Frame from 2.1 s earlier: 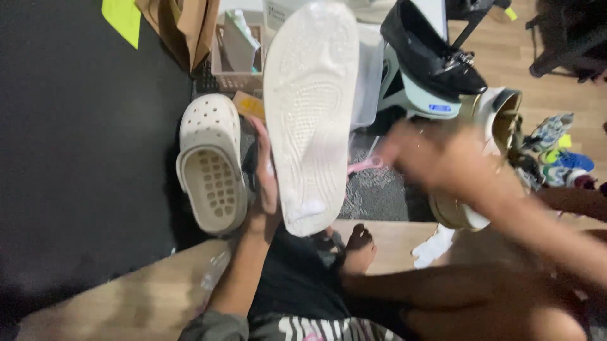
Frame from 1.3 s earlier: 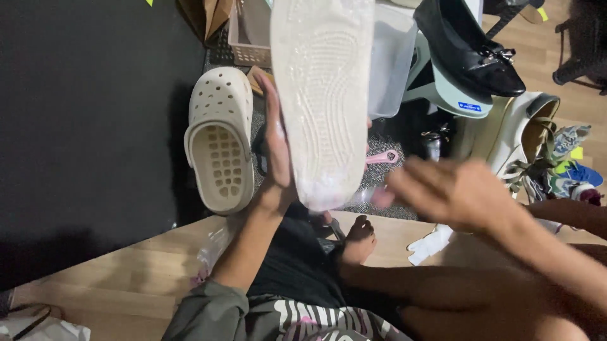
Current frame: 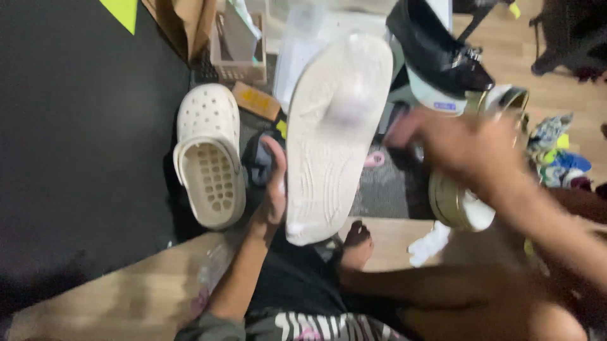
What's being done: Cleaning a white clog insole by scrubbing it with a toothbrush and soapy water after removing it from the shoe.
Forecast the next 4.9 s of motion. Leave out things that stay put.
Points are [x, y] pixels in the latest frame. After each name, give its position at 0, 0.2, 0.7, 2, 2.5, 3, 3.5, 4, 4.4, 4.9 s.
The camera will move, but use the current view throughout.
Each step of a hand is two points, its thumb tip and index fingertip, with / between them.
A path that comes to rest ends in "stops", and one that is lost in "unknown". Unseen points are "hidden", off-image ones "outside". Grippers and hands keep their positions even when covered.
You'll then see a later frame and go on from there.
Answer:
white clog insole: [334, 136] [334, 137] [341, 130] [320, 125] [278, 123] [274, 122] [283, 120] [291, 121] [303, 111] [315, 126]
red and clear toothbrush: [398, 131] [428, 83] [409, 80] [380, 147] [382, 103] [349, 79] [356, 84] [378, 57] [358, 92] [390, 87]
left hand: [283, 161]/[288, 131] [274, 152]/[305, 128] [273, 168]/[284, 123] [268, 130]/[301, 107] [227, 136]/[292, 110] [225, 131]/[293, 111] [237, 124]/[300, 110] [240, 121]/[306, 105] [259, 103]/[313, 100] [254, 106]/[325, 122]
right hand: [446, 109]/[439, 116] [419, 94]/[437, 110] [406, 88]/[425, 85] [386, 151]/[381, 132] [381, 119]/[388, 105] [356, 80]/[352, 76] [359, 87]/[361, 79] [381, 67]/[386, 48] [370, 99]/[365, 88] [388, 112]/[377, 101]

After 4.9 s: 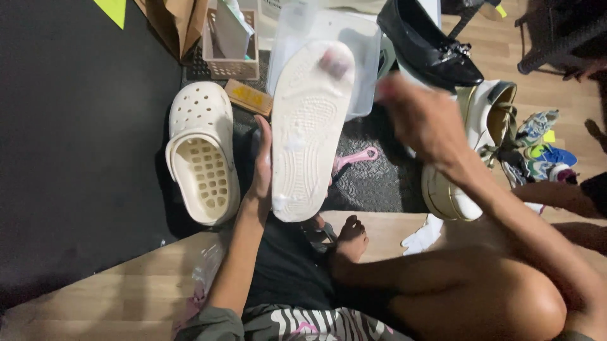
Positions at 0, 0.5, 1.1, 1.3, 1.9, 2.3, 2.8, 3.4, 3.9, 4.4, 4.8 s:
white clog insole: [308, 130] [304, 118] [318, 114] [309, 106] [297, 122] [282, 104] [279, 110] [295, 108] [292, 110] [286, 107] [306, 87]
red and clear toothbrush: [381, 90] [343, 155] [380, 116] [363, 140] [347, 144] [350, 148] [351, 134] [341, 178] [345, 172] [357, 135] [346, 170]
left hand: [248, 112]/[318, 126] [252, 115]/[298, 95] [264, 110]/[312, 84] [263, 109]/[289, 84] [242, 143]/[257, 117] [223, 151]/[240, 121] [220, 151]/[233, 118] [234, 138]/[277, 101] [243, 143]/[243, 114] [237, 120]/[272, 83] [256, 102]/[314, 78]
right hand: [380, 115]/[369, 104] [366, 153]/[353, 150] [388, 123]/[379, 119] [381, 146]/[367, 139] [363, 141]/[357, 140] [371, 141]/[362, 138] [363, 134]/[354, 130] [375, 155]/[354, 157] [373, 152]/[359, 144] [367, 144]/[361, 144] [359, 168]/[361, 176]

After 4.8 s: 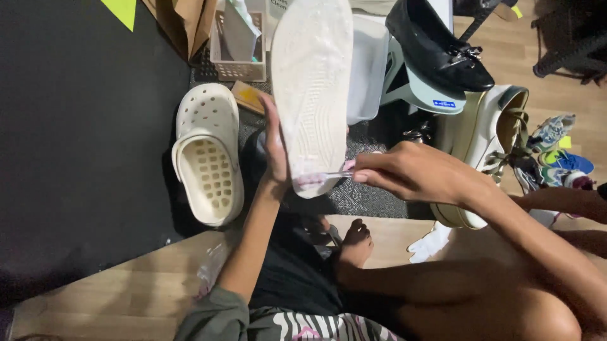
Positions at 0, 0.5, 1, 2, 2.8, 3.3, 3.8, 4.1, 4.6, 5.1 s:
white clog insole: [312, 90] [318, 126] [305, 122] [291, 104] [310, 115] [310, 131] [313, 126] [312, 125] [309, 119] [321, 125]
red and clear toothbrush: [351, 173] [351, 166] [375, 135] [338, 193] [351, 194] [368, 133] [343, 183] [345, 171] [358, 164] [419, 89]
left hand: [261, 104]/[321, 81] [257, 137]/[305, 108] [246, 137]/[287, 107] [232, 118]/[292, 84] [296, 185]/[288, 120] [248, 161]/[304, 132] [257, 168]/[294, 125] [243, 148]/[314, 125] [251, 137]/[303, 106] [258, 143]/[328, 119]
right hand: [364, 173]/[366, 180] [364, 161]/[369, 159] [384, 141]/[380, 135] [356, 191]/[338, 183] [374, 177]/[359, 175] [372, 144]/[376, 155] [365, 164]/[364, 179] [371, 159]/[364, 155] [376, 151]/[372, 148] [410, 117]/[406, 118]

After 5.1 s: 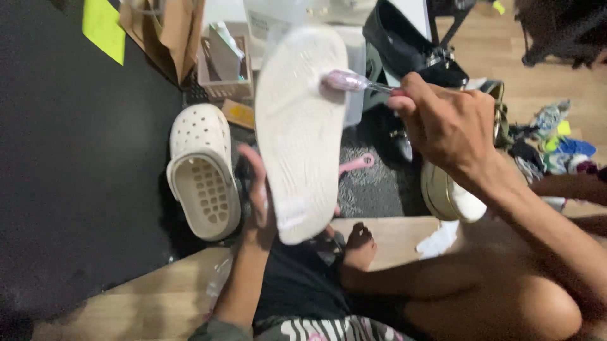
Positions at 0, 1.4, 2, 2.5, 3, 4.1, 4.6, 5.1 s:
white clog insole: [301, 133] [240, 142] [242, 129] [268, 115] [292, 115] [296, 107] [287, 101] [297, 104]
red and clear toothbrush: [391, 91] [335, 95] [346, 83] [367, 82] [366, 76] [339, 132] [343, 140] [352, 125]
left hand: [240, 155]/[308, 127] [193, 155]/[262, 132] [204, 141]/[252, 111] [223, 124]/[273, 99] [246, 115]/[308, 102] [254, 102]/[309, 101] [249, 101]/[301, 94] [254, 99]/[315, 91]
right hand: [385, 118]/[382, 119] [334, 91]/[339, 87] [352, 85]/[351, 75] [370, 84]/[371, 73] [366, 84]/[374, 68] [355, 132]/[349, 131] [375, 128]/[353, 116] [364, 123]/[357, 112]

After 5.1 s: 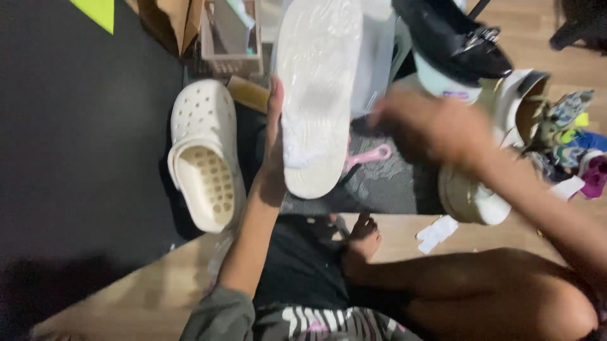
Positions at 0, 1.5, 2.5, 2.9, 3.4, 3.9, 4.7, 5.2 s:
white clog insole: [317, 93] [313, 103] [304, 96] [302, 91] [290, 86] [311, 128] [311, 119] [315, 100]
red and clear toothbrush: [374, 118] [365, 140] [345, 188] [375, 126] [358, 177] [392, 113] [411, 103] [378, 143]
left hand: [271, 85]/[336, 79] [256, 115]/[317, 100] [257, 106]/[319, 86] [267, 98]/[303, 70] [241, 88]/[307, 58] [300, 164]/[283, 128] [261, 115]/[334, 126] [270, 102]/[326, 80]
right hand: [388, 118]/[381, 105] [381, 138]/[372, 131] [389, 153]/[358, 142] [385, 142]/[376, 140] [372, 179]/[374, 172] [404, 118]/[399, 123] [421, 105]/[412, 134] [386, 143]/[384, 155]

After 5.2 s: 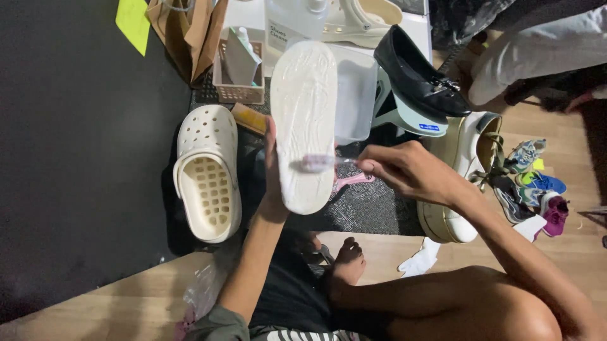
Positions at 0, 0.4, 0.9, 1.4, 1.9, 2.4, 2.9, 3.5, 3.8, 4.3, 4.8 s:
white clog insole: [304, 126] [314, 127] [300, 127] [310, 137] [303, 134] [297, 129] [303, 130] [295, 142] [298, 147] [295, 141] [293, 135]
red and clear toothbrush: [360, 163] [369, 124] [390, 141] [380, 123] [393, 109] [349, 153] [364, 132] [368, 127] [360, 140] [367, 135] [366, 133]
left hand: [265, 127]/[314, 110] [266, 116]/[332, 130] [257, 113]/[323, 133] [265, 118]/[328, 144] [255, 118]/[315, 129] [260, 122]/[291, 109] [260, 120]/[292, 106] [255, 150]/[290, 142] [303, 198]/[273, 151] [262, 146]/[300, 126] [264, 147]/[285, 130]
right hand: [367, 162]/[366, 174] [375, 132]/[367, 132] [395, 143]/[393, 142] [387, 124]/[377, 144] [400, 119]/[391, 120] [362, 153]/[356, 153] [369, 147]/[360, 148] [370, 149]/[366, 147] [368, 151]/[360, 149] [373, 138]/[368, 142] [371, 138]/[363, 140]

